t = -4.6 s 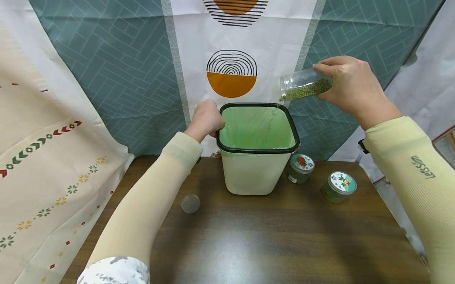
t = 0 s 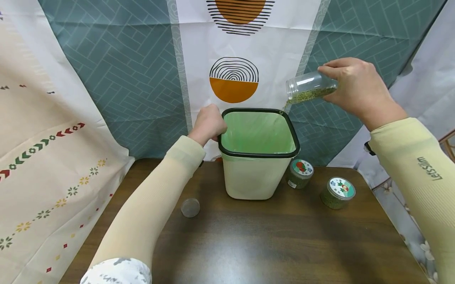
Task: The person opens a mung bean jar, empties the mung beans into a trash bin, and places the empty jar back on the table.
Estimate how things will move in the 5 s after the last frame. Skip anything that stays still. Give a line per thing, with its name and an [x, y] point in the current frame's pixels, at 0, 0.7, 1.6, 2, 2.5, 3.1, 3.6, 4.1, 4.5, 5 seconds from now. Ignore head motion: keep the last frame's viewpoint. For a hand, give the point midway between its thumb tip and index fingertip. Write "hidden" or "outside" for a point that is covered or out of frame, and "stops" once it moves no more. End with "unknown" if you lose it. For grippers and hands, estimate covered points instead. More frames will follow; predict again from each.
tall clear plastic jar: [311, 88] [311, 88] [311, 87] [310, 88] [311, 88] [308, 86] [307, 85] [304, 88] [302, 93] [303, 95]
right hand: [322, 82] [321, 82] [322, 82] [321, 82] [322, 81] [320, 78] [318, 77] [316, 78] [312, 86] [312, 92]

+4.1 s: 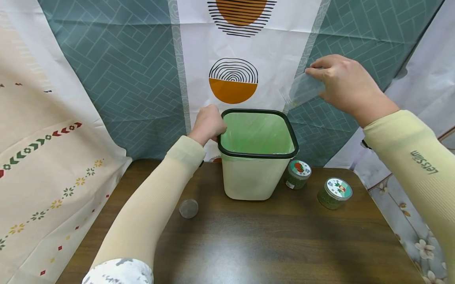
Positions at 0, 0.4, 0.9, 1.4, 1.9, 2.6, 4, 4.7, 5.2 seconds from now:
tall clear plastic jar: [304, 90] [301, 94] [302, 97] [305, 91] [338, 94] [324, 145] [263, 206] [260, 207] [260, 206]
right hand: [315, 80] [311, 88] [311, 93] [311, 94] [333, 102] [320, 151] [261, 208] [255, 210] [256, 209]

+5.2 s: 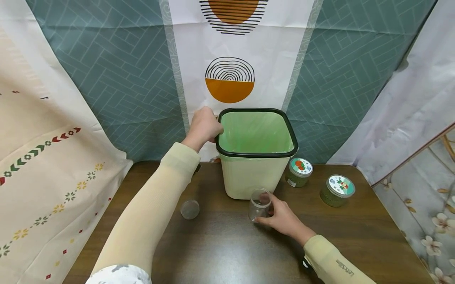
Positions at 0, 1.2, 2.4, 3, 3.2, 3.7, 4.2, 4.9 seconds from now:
wide clear jar of mung beans: [298, 175] [298, 175] [298, 175] [298, 175] [298, 175] [299, 175] [299, 176] [307, 181]
jar lid with orange fruit label: [301, 166] [301, 166] [301, 166] [301, 166] [301, 166] [301, 166] [302, 169] [309, 174]
left hand: [215, 129] [211, 141] [225, 211] [227, 219] [226, 222] [225, 223] [224, 222] [226, 208]
right hand: [256, 209] [278, 201] [312, 173] [310, 174] [307, 173] [301, 173] [300, 173] [307, 181]

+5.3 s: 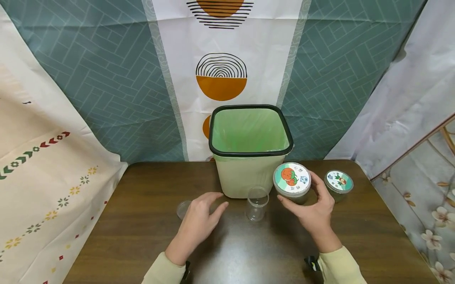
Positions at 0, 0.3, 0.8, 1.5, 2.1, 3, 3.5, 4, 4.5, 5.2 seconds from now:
wide clear jar of mung beans: [292, 187] [277, 192] [260, 202] [256, 205] stops
jar lid with orange fruit label: [292, 178] [272, 185] [247, 196] [240, 198] stops
left hand: [223, 200] [226, 194] [248, 197] [244, 197] [243, 194] stops
right hand: [292, 186] [274, 192] [252, 201] [250, 205] [249, 204] [251, 201] [251, 203] [252, 202] [251, 204] [250, 205]

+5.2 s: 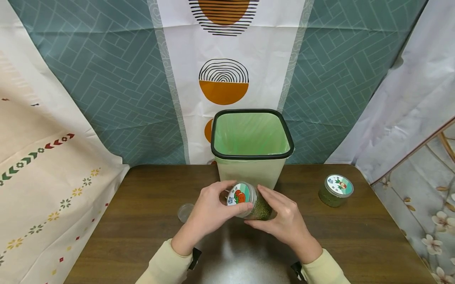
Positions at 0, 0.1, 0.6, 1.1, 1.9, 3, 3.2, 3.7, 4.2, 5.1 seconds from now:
wide clear jar of mung beans: [257, 204] [257, 204] [257, 204] [257, 206] [258, 201] [290, 178] [291, 178] [290, 177] [292, 178] [296, 175]
jar lid with orange fruit label: [240, 197] [240, 197] [241, 198] [240, 202] [235, 195] [211, 204] [211, 207] [216, 209] stops
left hand: [243, 195] [243, 195] [244, 197] [244, 204] [240, 195] [214, 205] [213, 207] [214, 207] [214, 217] [214, 221]
right hand: [251, 207] [251, 206] [251, 207] [250, 207] [255, 204] [290, 183] [291, 183] [290, 183] [293, 184] [297, 181]

